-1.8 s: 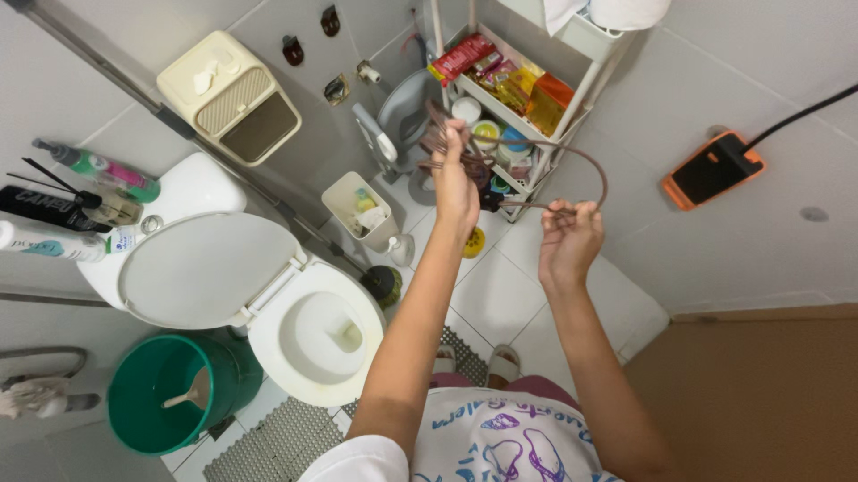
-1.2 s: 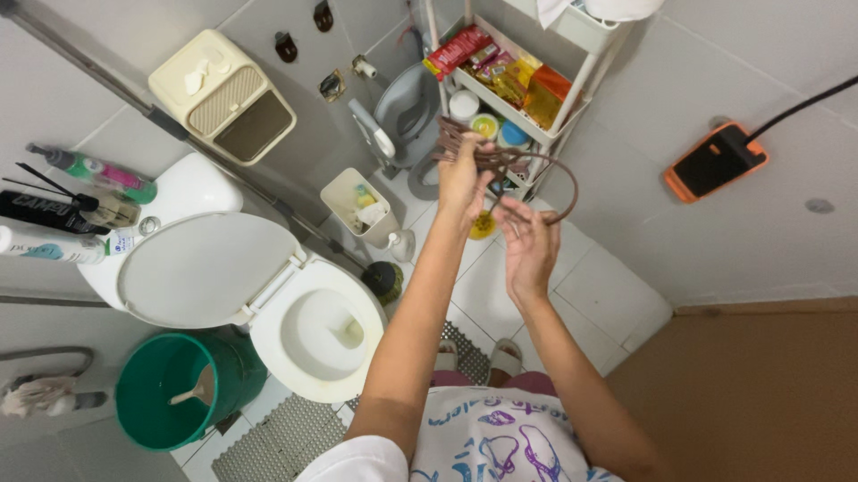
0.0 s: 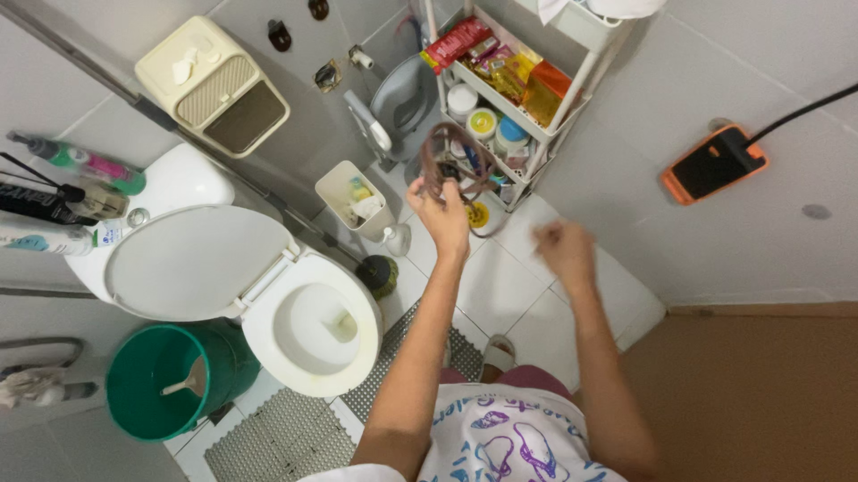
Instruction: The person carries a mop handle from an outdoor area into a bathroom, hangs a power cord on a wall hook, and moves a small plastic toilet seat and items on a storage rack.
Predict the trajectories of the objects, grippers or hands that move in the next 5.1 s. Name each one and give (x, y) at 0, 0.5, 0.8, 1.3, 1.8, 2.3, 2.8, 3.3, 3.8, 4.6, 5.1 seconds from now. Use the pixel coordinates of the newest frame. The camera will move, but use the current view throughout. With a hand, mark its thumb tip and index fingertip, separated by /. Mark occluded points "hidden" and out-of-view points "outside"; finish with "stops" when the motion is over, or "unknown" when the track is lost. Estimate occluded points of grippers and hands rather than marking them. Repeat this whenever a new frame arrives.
brown power cord with yellow socket: (459, 163) (470, 182) (464, 198) (455, 221) (469, 233) (497, 229) (504, 221) (496, 239) (539, 206) outside hidden
left hand: (448, 183)/(451, 183) (463, 194)/(464, 200) (448, 203)/(449, 207) (443, 207)/(458, 214) (457, 215)/(462, 232) (498, 205)/(499, 220) (491, 216)/(484, 209) (478, 221)/(472, 215) (525, 173)/(530, 169) outside unknown
right hand: (525, 232)/(534, 240) (472, 202)/(486, 208) (463, 218)/(471, 220) (467, 209)/(464, 216) (547, 77)/(536, 89) (514, 176)/(505, 175) (505, 216)/(499, 198) (501, 228)/(496, 217) (543, 218)/(576, 181) outside unknown

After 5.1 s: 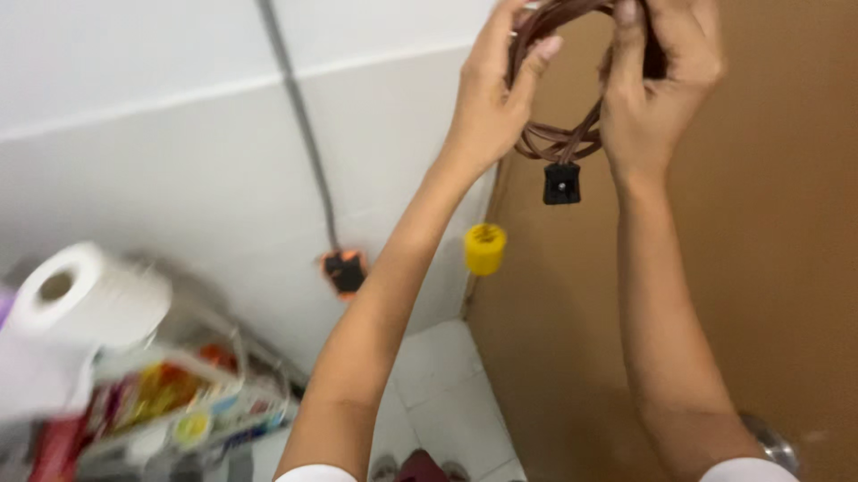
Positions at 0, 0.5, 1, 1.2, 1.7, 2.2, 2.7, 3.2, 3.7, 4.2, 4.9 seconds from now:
brown power cord with yellow socket: (574, 80) (561, 63) (460, 85) (446, 101) (434, 158) (413, 167) (405, 167) (436, 155) hidden hidden hidden
left hand: (550, 42)/outside (529, 16)/outside (428, 52)/(408, 7) (409, 68)/(390, 23) (405, 140)/(392, 104) (373, 152)/(376, 120) (386, 167)/(371, 142) (358, 178)/(360, 148) (346, 296)/(372, 276) outside/(298, 462) outside
right hand: (626, 5)/outside outside/(623, 7) unknown

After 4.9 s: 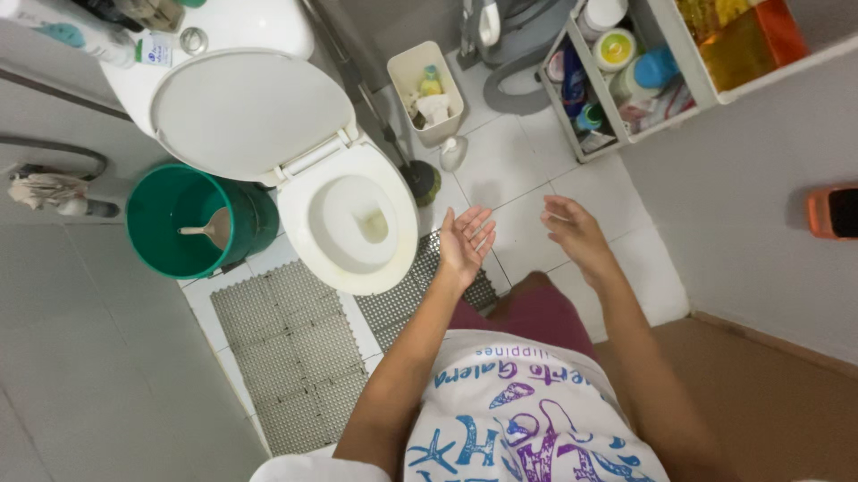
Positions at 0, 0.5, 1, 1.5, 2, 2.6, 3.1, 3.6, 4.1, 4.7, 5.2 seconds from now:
gray plastic child toilet seat with white handles: (509, 20) (509, 20) (509, 20) (509, 20) (509, 20) (509, 20) (509, 20) (509, 20) outside outside (512, 7)
left hand: (450, 209)/(480, 207) (500, 182)/(526, 181) (681, 90)/(693, 90) (835, 70)/(819, 44) (808, 89)/(798, 73) (686, 103)/(692, 74) (567, 16)/outside (504, 53)/(491, 13) (503, 45)/(464, 18) (462, 13)/(422, 12) (461, 15)/(446, 30)
right hand: (544, 217)/(545, 201) (576, 194)/(582, 173) (744, 117)/(790, 99) (750, 91)/(728, 77) (697, 121)/(711, 102) (728, 97)/(734, 90) (680, 125)/(700, 108) (528, 52)/(538, 38) (537, 2)/(534, 15) outside outside/(529, 20)

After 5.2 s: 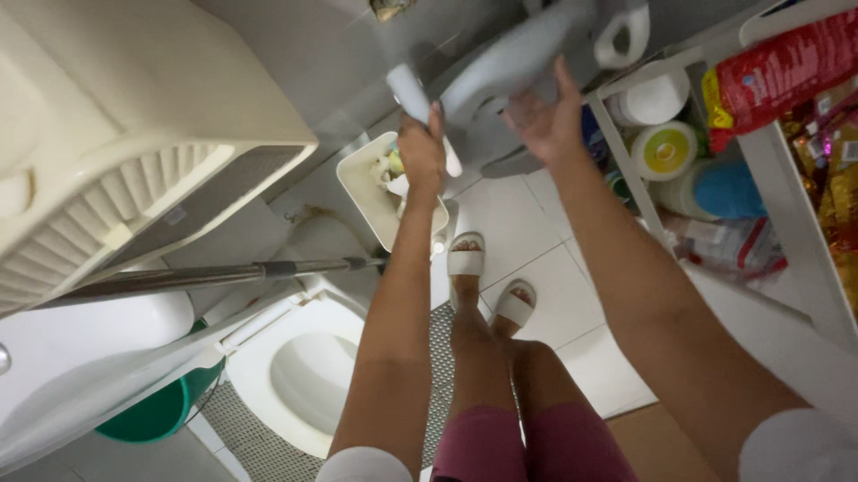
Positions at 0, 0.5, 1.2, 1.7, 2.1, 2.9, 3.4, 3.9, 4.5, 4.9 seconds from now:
gray plastic child toilet seat with white handles: (509, 80) (500, 103) (505, 99) (507, 110) (524, 118) (634, 390) outside outside outside outside
left hand: (434, 104)/(416, 115) (392, 85)/(384, 118) (438, 129)/(386, 123) (445, 154)/(386, 143) (480, 226)/(428, 215) (547, 374)/(496, 332) (578, 441)/(575, 393) outside/(668, 474) outside outside
right hand: (558, 63)/(533, 80) (498, 57)/(496, 62) (523, 77)/(529, 70) (514, 93)/(539, 75) (526, 108)/(572, 84) (601, 426)/(624, 343) outside outside outside outside

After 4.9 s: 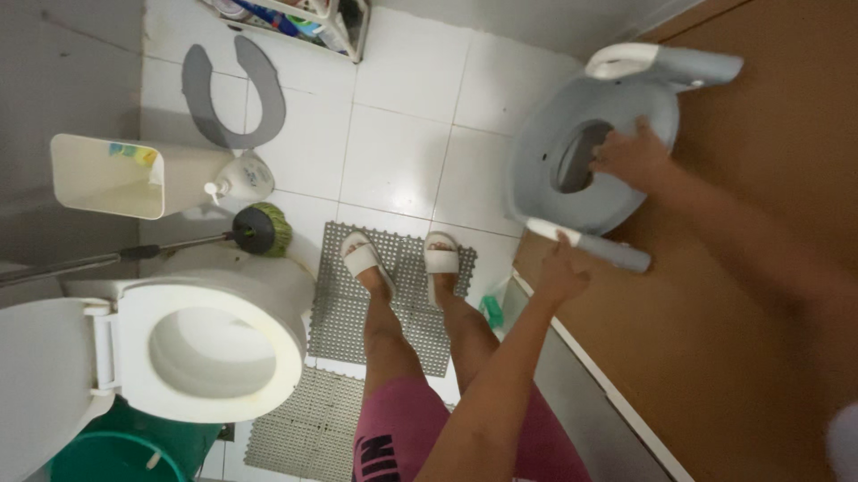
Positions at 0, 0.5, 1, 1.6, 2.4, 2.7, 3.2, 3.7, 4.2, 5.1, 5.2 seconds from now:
gray plastic child toilet seat with white handles: (597, 154) (582, 160) (581, 161) (593, 150) (606, 148) (604, 157) (593, 155) (574, 160) (584, 155) (551, 168) (562, 174)
left hand: (591, 272)/(563, 228) (562, 274)/(539, 233) (533, 247)/(509, 223) (534, 259)/(517, 232) (544, 265)/(531, 231) (552, 263)/(538, 229) (579, 241)/(563, 191) (564, 239)/(538, 234) (583, 245)/(543, 237) (553, 259)/(538, 254) (565, 263)/(549, 259)
right hand: (619, 169)/(593, 164) (609, 196)/(579, 178) (599, 198)/(580, 183) (649, 170)/(636, 158) (634, 165)/(623, 154) (626, 199)/(621, 176) (594, 181)/(649, 132) (573, 209)/(578, 213) (601, 215)/(605, 203) (566, 229)/(567, 225) (578, 232)/(579, 227)

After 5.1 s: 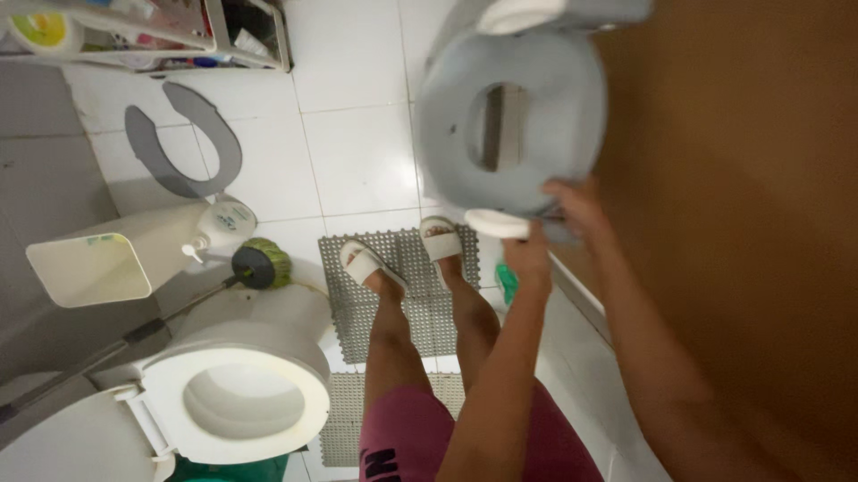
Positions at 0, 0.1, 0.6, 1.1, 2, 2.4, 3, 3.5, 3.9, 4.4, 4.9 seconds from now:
gray plastic child toilet seat with white handles: (512, 123) (527, 125) (529, 123) (558, 118) (498, 103) (484, 111) (531, 109) (533, 119) (532, 132) stops
left hand: (538, 224)/(523, 220) (554, 223)/(537, 221) (531, 212)/(483, 218) (551, 221)/(521, 202) (515, 144)/(482, 112) (536, 139)/(516, 107) (500, 144)/(479, 117) (349, 199)/(383, 175) (226, 281)/(269, 231) (111, 403)/(135, 326) outside
right hand: (544, 187)/(546, 180) (559, 186)/(561, 178) (570, 178)/(591, 159) (588, 168)/(621, 160) (520, 158)/(526, 126) (541, 158)/(550, 119) (577, 143)/(628, 97) (554, 138)/(626, 80) (507, 109)/(539, 60) (401, 49)/(329, 47) outside

